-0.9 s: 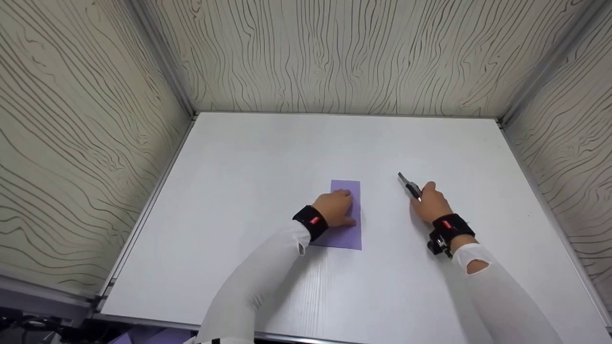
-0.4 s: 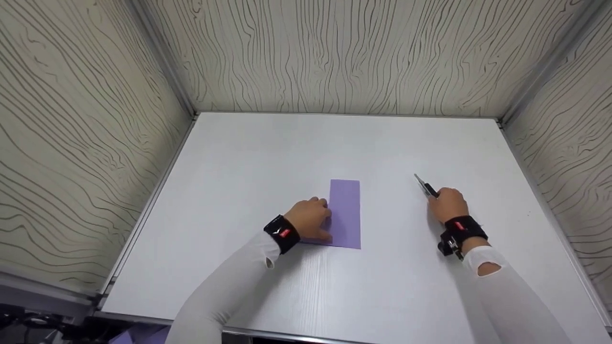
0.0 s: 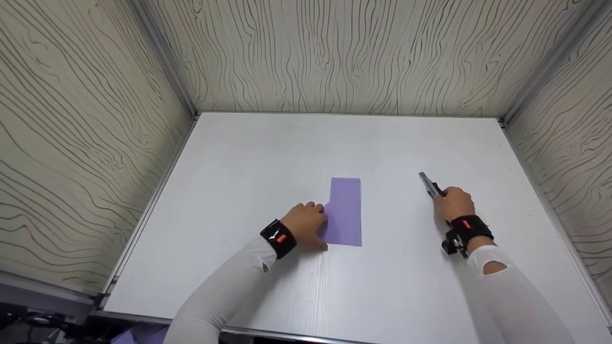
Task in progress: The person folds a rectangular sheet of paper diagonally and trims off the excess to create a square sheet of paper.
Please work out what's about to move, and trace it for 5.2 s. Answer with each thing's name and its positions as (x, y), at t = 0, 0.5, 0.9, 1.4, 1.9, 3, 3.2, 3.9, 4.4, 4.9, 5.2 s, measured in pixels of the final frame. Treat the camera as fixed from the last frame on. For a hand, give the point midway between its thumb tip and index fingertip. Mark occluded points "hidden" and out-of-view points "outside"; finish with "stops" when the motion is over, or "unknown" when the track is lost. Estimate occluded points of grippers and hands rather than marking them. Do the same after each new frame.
utility knife: (436, 193) (444, 196) (445, 197) (447, 202) stops
large purple paper with diagonal fold: (327, 220) (332, 204) (334, 197) (337, 194) (337, 193) (338, 193) (338, 194) (337, 192) (340, 193) (333, 190) (331, 191)
narrow purple paper strip: (345, 210) (349, 200) (353, 195) (354, 193) (354, 191) (355, 193) (355, 194) (353, 192) (365, 193) (390, 192) (398, 199)
left hand: (331, 243) (337, 231) (339, 225) (344, 221) (344, 220) (343, 217) (343, 217) (343, 217) (342, 216) (336, 224) (335, 221)
right hand: (446, 206) (455, 208) (457, 208) (373, 209) (354, 222) (360, 223) (358, 224) (357, 218) (371, 211) (396, 209) (405, 210)

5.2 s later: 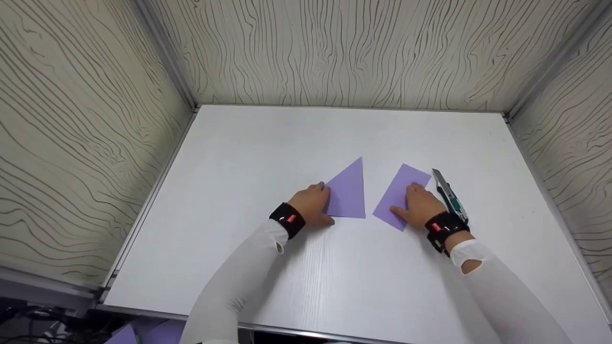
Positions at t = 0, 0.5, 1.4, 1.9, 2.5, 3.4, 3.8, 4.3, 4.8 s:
large purple paper with diagonal fold: (333, 186) (334, 185) (339, 188) (334, 182) (353, 179) (334, 190) stops
left hand: (336, 216) (334, 214) (344, 212) (335, 189) (339, 187) (321, 194) (324, 199) (334, 204) (324, 212)
right hand: (407, 206) (394, 205) (373, 199) (374, 190) (385, 192) (374, 220) (373, 215) (348, 206) (350, 195)

